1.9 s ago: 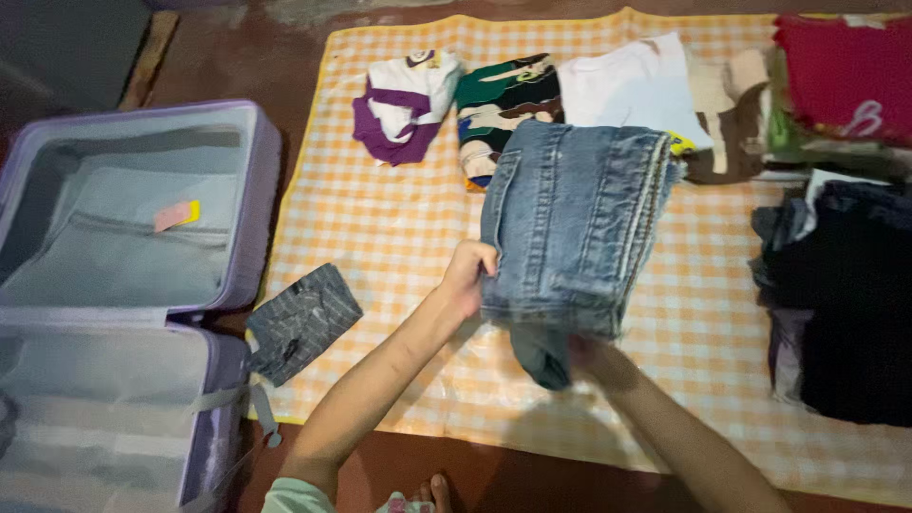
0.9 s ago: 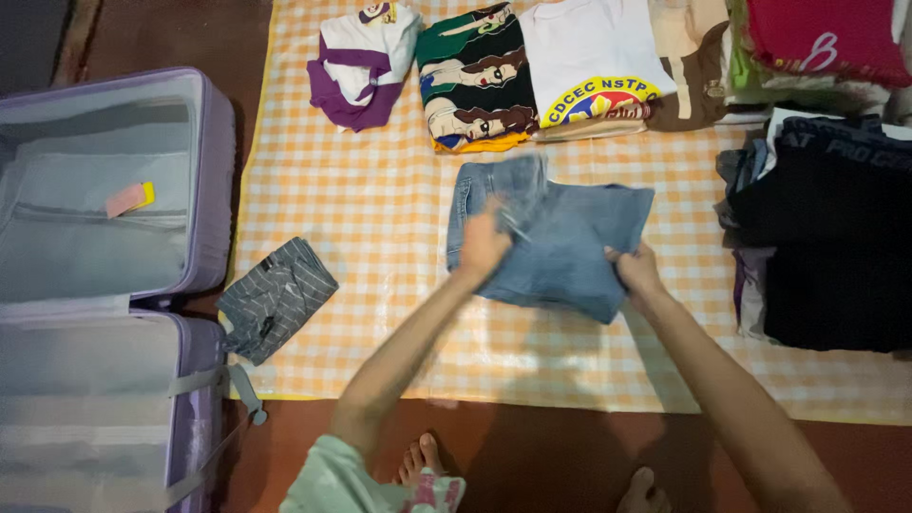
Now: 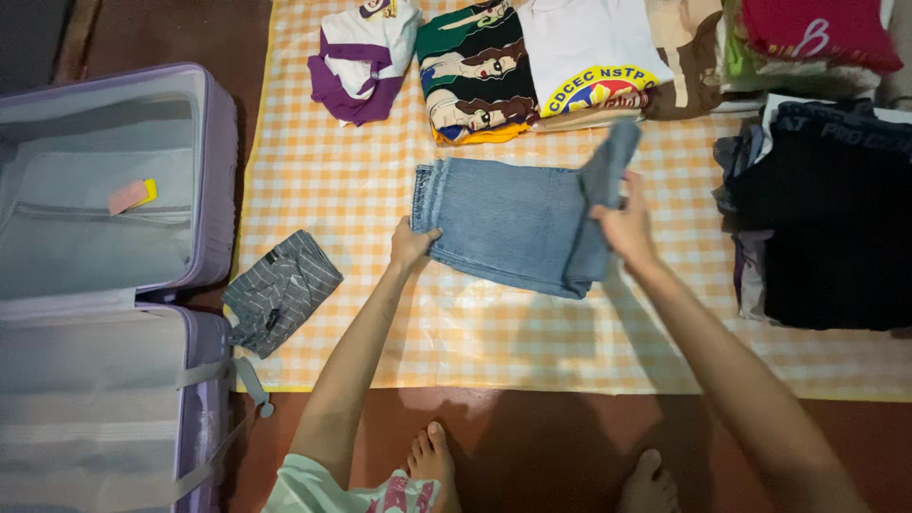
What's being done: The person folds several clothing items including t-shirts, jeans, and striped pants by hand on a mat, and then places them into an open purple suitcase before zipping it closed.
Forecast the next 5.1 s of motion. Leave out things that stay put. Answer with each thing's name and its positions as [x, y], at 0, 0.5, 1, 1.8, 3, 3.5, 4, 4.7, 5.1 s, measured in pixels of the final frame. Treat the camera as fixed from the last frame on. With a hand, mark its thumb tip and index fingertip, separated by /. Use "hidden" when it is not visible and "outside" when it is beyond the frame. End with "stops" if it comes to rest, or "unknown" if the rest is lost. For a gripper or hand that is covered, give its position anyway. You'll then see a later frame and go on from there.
blue denim jeans: [520, 225] [510, 222] [509, 223] [487, 239] [481, 287] [475, 297] [634, 211] [681, 240] [659, 251]
gray striped garment: [282, 292] [282, 292] [282, 292] [282, 292] [282, 292] [282, 292] [282, 292] [282, 292] [309, 295]
left hand: [439, 230]/[419, 219] [442, 232]/[428, 222] [443, 238]/[436, 227] [433, 233]/[439, 224] [454, 255]/[438, 230] [452, 250]/[440, 233] [514, 226]/[521, 192] [509, 275]/[516, 253] [385, 300]/[370, 242]
right hand: [595, 213]/[618, 173] [521, 229]/[543, 201] [519, 229]/[539, 198] [448, 243]/[452, 215] [539, 270]/[570, 260] [498, 283]/[507, 263] [668, 221]/[667, 209] [644, 238]/[668, 209] [443, 274]/[440, 245]

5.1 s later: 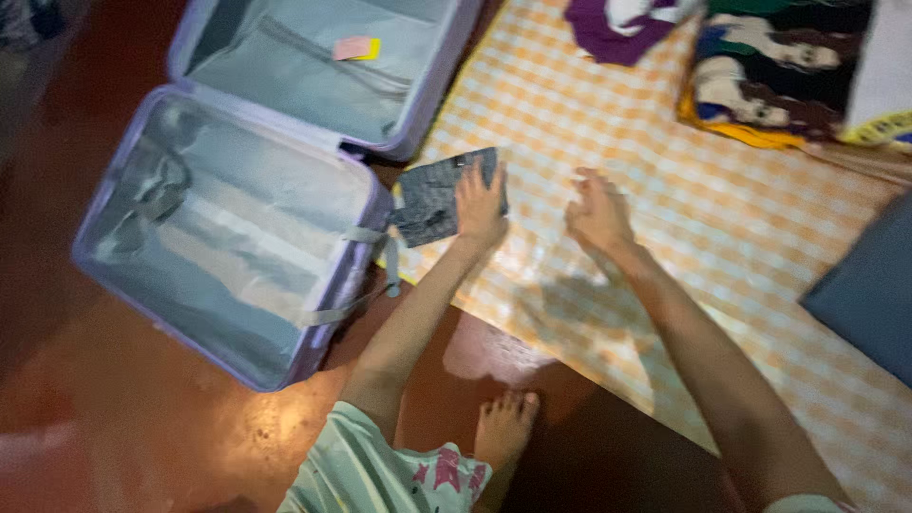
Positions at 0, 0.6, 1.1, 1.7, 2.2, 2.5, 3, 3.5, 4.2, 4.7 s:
gray striped garment: [447, 195] [489, 200] [558, 210] [605, 205] [598, 206] [591, 209] [599, 206] [614, 223] [604, 266] [608, 290]
left hand: [500, 219]/[501, 156] [497, 235]/[510, 228] [492, 235]/[512, 231] [531, 188]/[529, 143] [562, 251]/[534, 218] [558, 247]/[539, 233] [556, 235]/[557, 235] [606, 293]/[595, 285] [597, 389]/[600, 353] [531, 410]/[540, 393]
right hand: [574, 205]/[578, 172] [519, 178]/[515, 177] [606, 253]/[643, 224] [685, 250]/[705, 232] [645, 239]/[670, 217] [634, 223]/[646, 214] [635, 234]/[640, 225] [668, 266]/[650, 273] [656, 368]/[647, 347] [654, 404]/[650, 402]

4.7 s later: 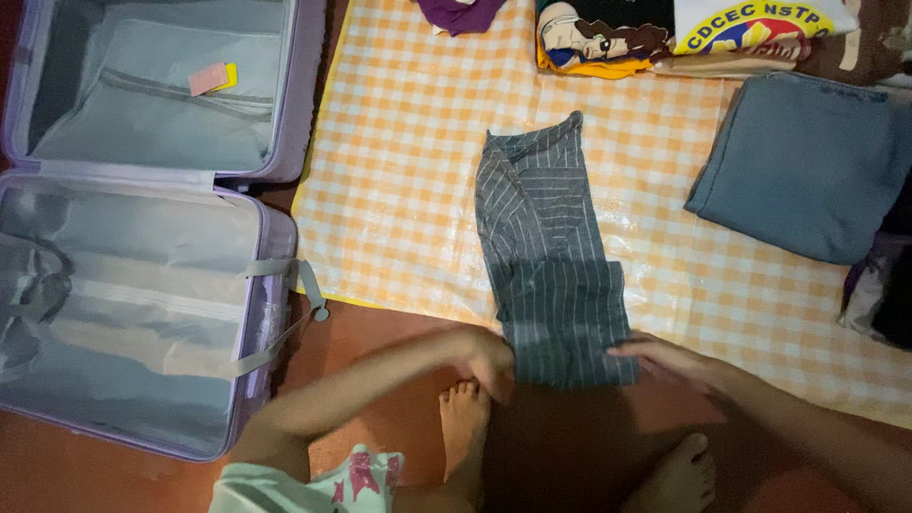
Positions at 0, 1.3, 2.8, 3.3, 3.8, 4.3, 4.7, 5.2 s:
gray striped garment: [551, 256] [540, 260] [544, 262] [545, 259] [540, 255] [537, 244] [529, 234] [491, 141]
left hand: [501, 387]/[509, 369] [566, 250]/[567, 215] [497, 201]/[488, 193] [475, 190]/[482, 172] [562, 332]/[563, 288] [534, 277]/[527, 246] [514, 158]/[496, 112] [459, 63]/[455, 39]
right hand: [615, 355]/[614, 354] [577, 319]/[573, 301] [582, 309]/[584, 290] [576, 305]/[579, 293] [596, 384]/[571, 347] [582, 270]/[604, 224] [534, 272]/[536, 227] [516, 199]/[513, 183]

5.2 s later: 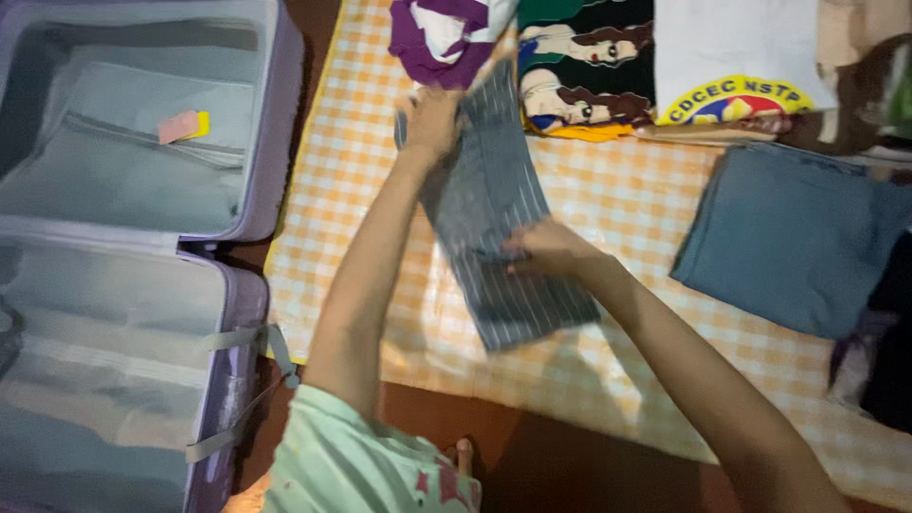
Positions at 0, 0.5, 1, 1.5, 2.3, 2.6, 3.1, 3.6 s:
gray striped garment: [493, 207] [490, 191] [488, 223] [479, 199] [478, 207] [481, 198] [505, 250] [478, 188]
left hand: [463, 122]/[460, 95] [517, 225]/[524, 220] [540, 366]/[561, 329] [468, 270]/[491, 268] [473, 232]/[466, 199] [514, 345]/[516, 294] [496, 348]/[520, 332] [446, 170]/[404, 151]
right hand: [516, 273]/[513, 252] [572, 311]/[565, 305] [568, 367]/[569, 368] [526, 228]/[549, 211] [574, 270]/[583, 272] [554, 340]/[539, 294] [599, 349]/[583, 334] [511, 172]/[551, 145]

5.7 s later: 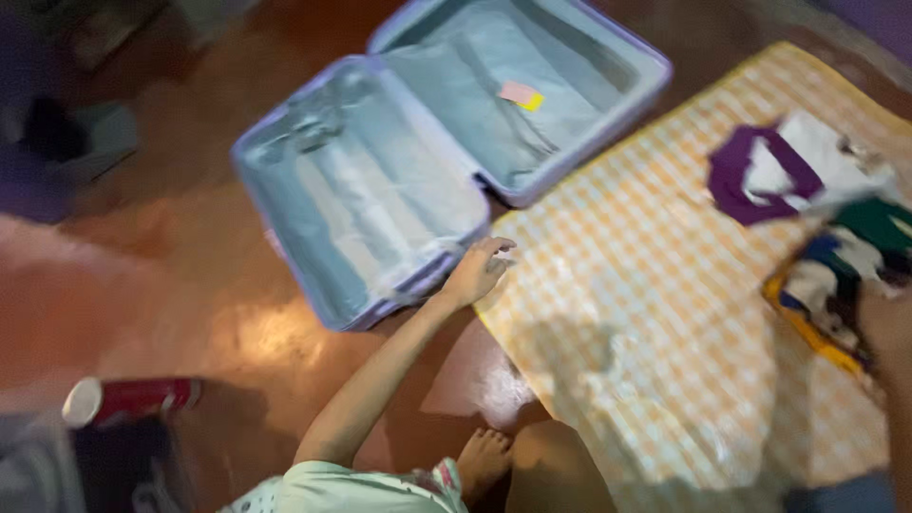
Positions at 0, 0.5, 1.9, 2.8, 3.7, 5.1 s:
purple suitcase: [435, 135] [435, 135] [416, 90] [425, 72] [426, 90] [430, 84]
left hand: [502, 267]/[512, 247] [442, 255]/[449, 236] [514, 211]/[512, 195] [523, 193]/[511, 181] [555, 176]/[552, 162] [595, 155]/[587, 121]
right hand: [845, 268]/[878, 249] [654, 193]/[653, 170] [532, 200]/[533, 190] [544, 194]/[540, 183] [644, 121]/[643, 112] [642, 102]/[644, 95]

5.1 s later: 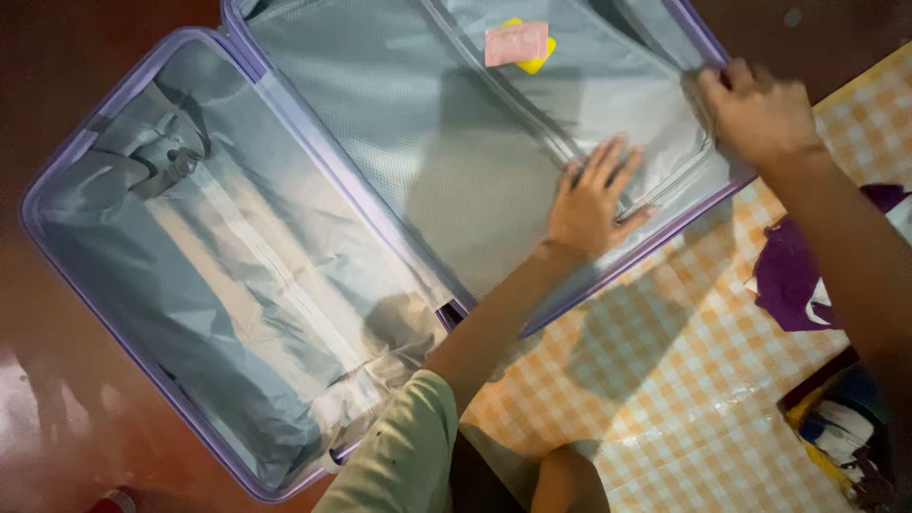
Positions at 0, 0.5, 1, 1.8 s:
purple suitcase: [356, 185] [371, 176] [386, 156] [372, 165]
left hand: [648, 213]/[632, 150] [651, 216]/[658, 168] [619, 284]/[613, 220] [585, 192]/[586, 162]

